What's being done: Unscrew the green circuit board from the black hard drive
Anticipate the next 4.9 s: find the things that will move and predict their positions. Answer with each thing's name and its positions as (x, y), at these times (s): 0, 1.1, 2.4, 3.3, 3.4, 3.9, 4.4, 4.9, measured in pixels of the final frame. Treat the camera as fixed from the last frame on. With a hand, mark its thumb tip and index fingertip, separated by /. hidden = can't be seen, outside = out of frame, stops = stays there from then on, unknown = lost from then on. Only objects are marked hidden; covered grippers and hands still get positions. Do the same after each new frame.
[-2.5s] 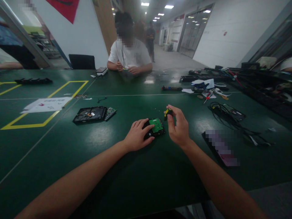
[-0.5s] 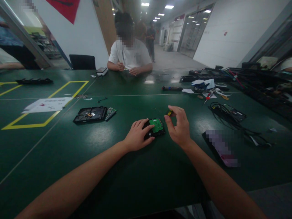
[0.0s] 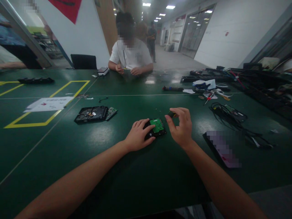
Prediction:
right hand: (168, 117)/(169, 108) (167, 117)/(168, 107) (168, 118)/(168, 105) (169, 118)/(172, 105) (169, 118)/(172, 105) (168, 118)/(168, 107) (171, 115)/(174, 104) (170, 116)/(172, 106)

